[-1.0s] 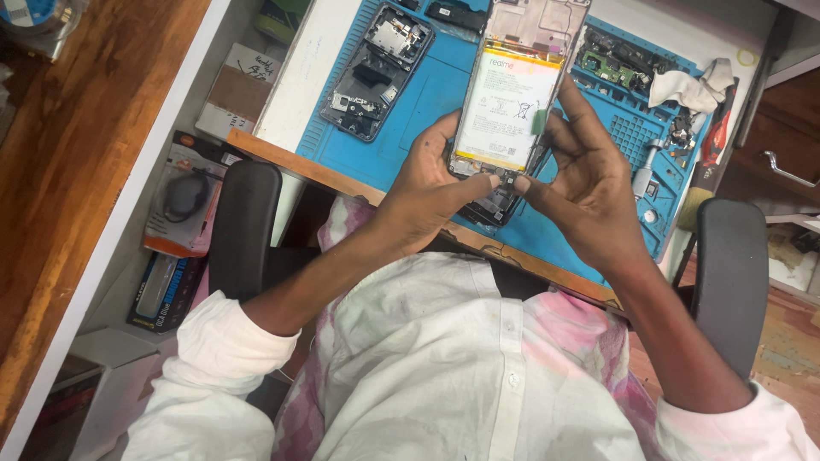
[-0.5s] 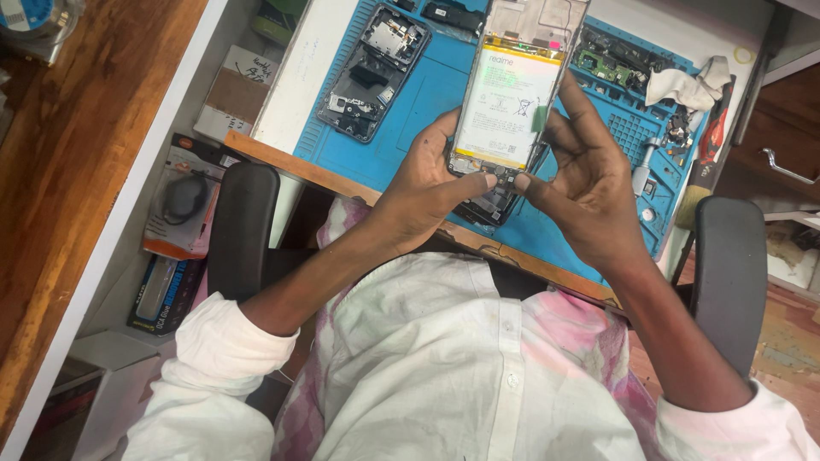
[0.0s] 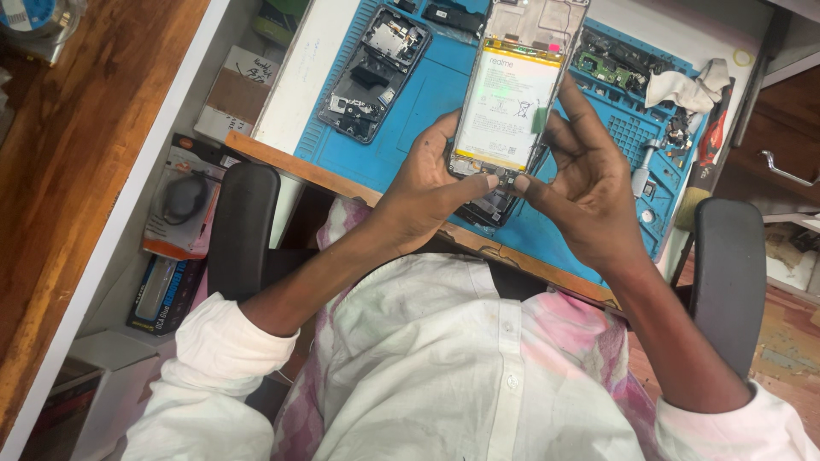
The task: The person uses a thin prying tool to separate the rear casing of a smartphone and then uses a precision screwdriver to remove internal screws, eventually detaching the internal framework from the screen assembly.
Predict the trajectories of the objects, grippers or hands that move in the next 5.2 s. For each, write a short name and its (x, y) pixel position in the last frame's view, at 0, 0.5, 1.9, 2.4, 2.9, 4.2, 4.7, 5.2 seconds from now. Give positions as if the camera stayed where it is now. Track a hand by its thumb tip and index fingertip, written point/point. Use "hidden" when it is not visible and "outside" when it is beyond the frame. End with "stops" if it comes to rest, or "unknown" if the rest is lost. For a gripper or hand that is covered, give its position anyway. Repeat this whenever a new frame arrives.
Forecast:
phone frame with white battery: (514, 85) (515, 87) (513, 96) (511, 99) (513, 101) (503, 98) stops
left hand: (494, 182)/(496, 119) (496, 185)/(490, 115) (502, 186)/(478, 107) (500, 190)/(478, 110) (502, 192)/(479, 114) (497, 191)/(475, 110) stops
right hand: (515, 182)/(561, 74) (512, 181)/(560, 72) (506, 187)/(555, 85) (505, 190)/(549, 86) (506, 190)/(550, 87) (508, 194)/(539, 85) (542, 183)/(537, 88) (523, 190)/(545, 90)

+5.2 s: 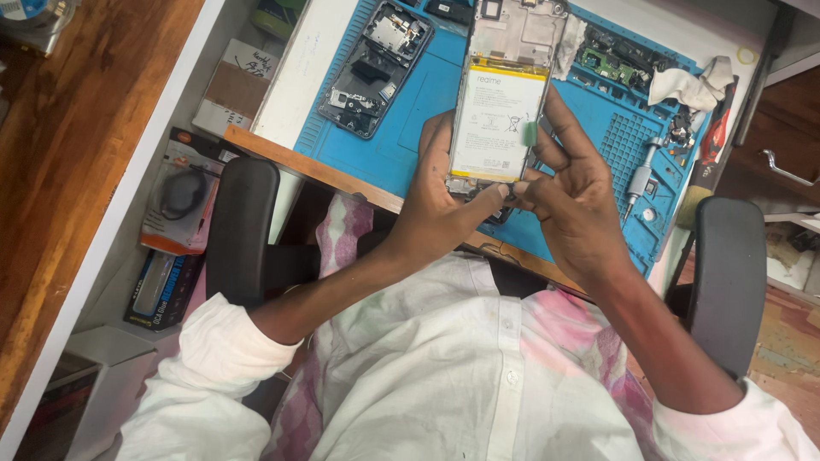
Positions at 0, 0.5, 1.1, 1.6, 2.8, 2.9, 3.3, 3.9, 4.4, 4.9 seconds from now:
phone frame with white battery: (505, 100) (500, 100) (498, 103) (496, 102) (554, 126) (533, 143) (501, 159) (518, 155) stops
small copper-colored circuit board: hidden hidden hidden hidden (408, 90) (415, 91) (438, 99) (463, 135) (494, 143) (503, 168)
left hand: (499, 189)/(476, 107) (496, 188)/(474, 107) (494, 191)/(473, 111) (498, 190)/(470, 116) (430, 103)/(419, 59) (434, 107)/(425, 67) (451, 118)/(435, 57) (466, 123)/(443, 93) (469, 105)/(506, 101) (504, 146)/(528, 136)
right hand: (524, 189)/(547, 88) (524, 191)/(540, 89) (520, 195)/(540, 90) (513, 195)/(540, 88) (560, 193)/(562, 135) (541, 203)/(547, 144) (520, 216)/(533, 157) (554, 192)/(564, 148) (596, 169)/(617, 151) (538, 172)/(536, 156)

